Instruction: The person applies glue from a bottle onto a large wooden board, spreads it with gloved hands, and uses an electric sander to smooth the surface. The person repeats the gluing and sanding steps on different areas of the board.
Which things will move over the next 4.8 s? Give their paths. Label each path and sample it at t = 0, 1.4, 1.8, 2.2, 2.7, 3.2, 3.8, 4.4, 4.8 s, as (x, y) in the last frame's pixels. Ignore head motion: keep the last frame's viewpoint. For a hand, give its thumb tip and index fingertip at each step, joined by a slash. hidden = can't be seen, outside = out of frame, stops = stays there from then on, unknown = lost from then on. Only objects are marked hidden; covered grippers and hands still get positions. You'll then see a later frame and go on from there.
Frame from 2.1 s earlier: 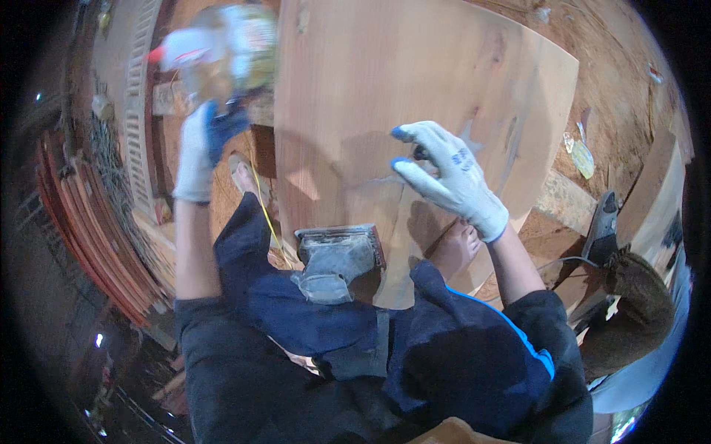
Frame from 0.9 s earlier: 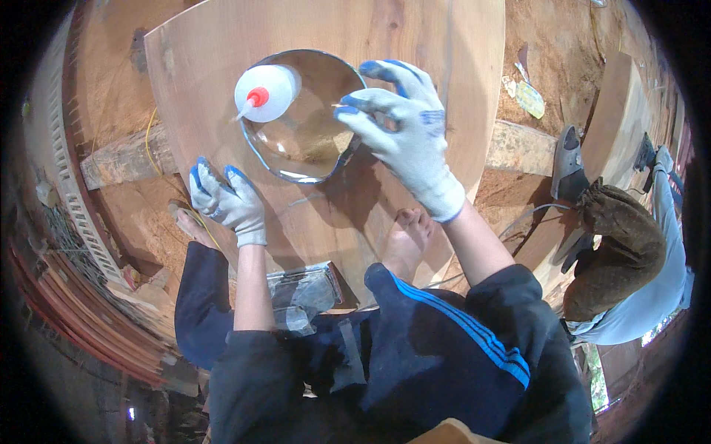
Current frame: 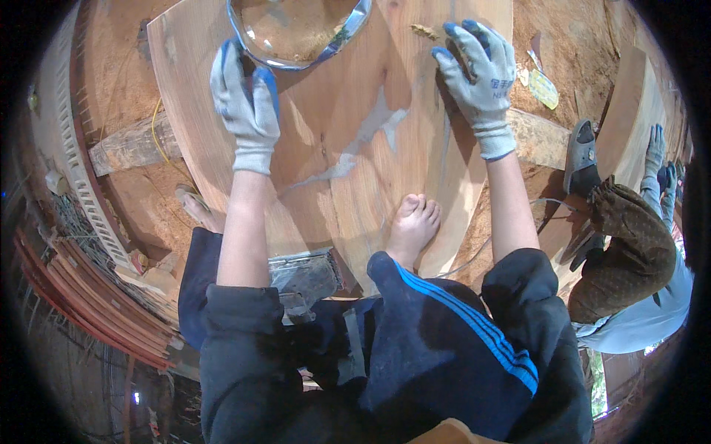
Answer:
white glue bottle with red nozzle: hidden hidden hidden hidden hidden outside (522, 51) (509, 72) (504, 65)
left hand: (263, 64)/(236, 37) (271, 77)/(249, 54) stops
right hand: (437, 52)/(447, 30) (416, 76)/(429, 34) (417, 76)/(436, 29) (415, 74)/(433, 26) (421, 66)/(439, 23) outside (496, 56)/(520, 19) (489, 87)/(501, 40) (488, 81)/(494, 34)

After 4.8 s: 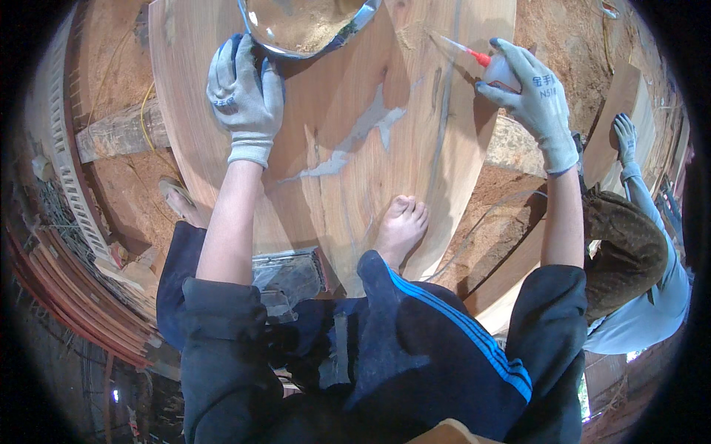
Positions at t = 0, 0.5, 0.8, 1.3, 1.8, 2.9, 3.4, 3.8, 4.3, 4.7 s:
white glue bottle with red nozzle: (503, 70) (503, 70) (505, 72) (507, 68) (508, 65) (528, 82) (511, 91) stops
right hand: (484, 85)/(494, 41) (484, 87)/(495, 39) (486, 89)/(497, 41) (490, 86)/(497, 36) (490, 83)/(496, 34) (526, 75)/(553, 58) (484, 88)/(526, 69) stops

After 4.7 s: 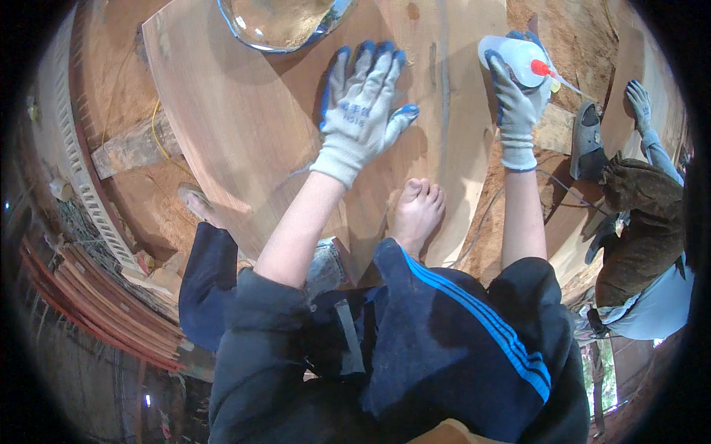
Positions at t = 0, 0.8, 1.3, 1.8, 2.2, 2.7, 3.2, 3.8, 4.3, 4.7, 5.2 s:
white glue bottle with red nozzle: (512, 61) (532, 97) (514, 122) (502, 123) (498, 129) (485, 118) (481, 116) (481, 117) (492, 116) stops
left hand: (412, 109)/(400, 55) (423, 99)/(415, 49) (421, 90)/(408, 41) (439, 111)/(437, 61) (428, 107)/(414, 51) (400, 95)/(387, 48) (403, 94)/(392, 48) unknown
right hand: (488, 58)/(523, 37) (507, 88)/(538, 73) (491, 129)/(515, 95) (480, 133)/(499, 98) (478, 140)/(499, 102) (465, 136)/(485, 101) (462, 133)/(481, 100) (462, 131)/(481, 100) (475, 126)/(487, 102) (479, 121)/(492, 99) (477, 128)/(494, 98)

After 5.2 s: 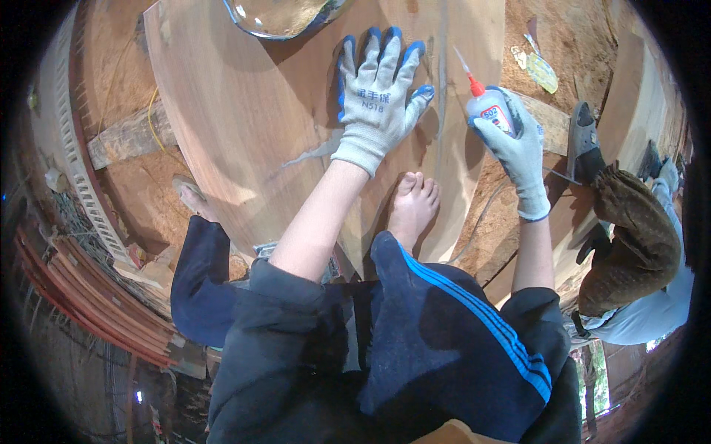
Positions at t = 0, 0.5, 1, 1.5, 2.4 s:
cut-off plastic container of sawdust: (284, 12) (284, 12) (284, 12) (284, 12) (224, 36)
left hand: (424, 93)/(417, 47) (379, 84)/(355, 41) (379, 82)/(353, 40) (379, 82)/(355, 40) (211, 80)/(192, 62)
right hand: (472, 122)/(490, 94) (462, 126)/(482, 97) (460, 122)/(478, 95) (460, 123)/(478, 95) (479, 105)/(509, 78)

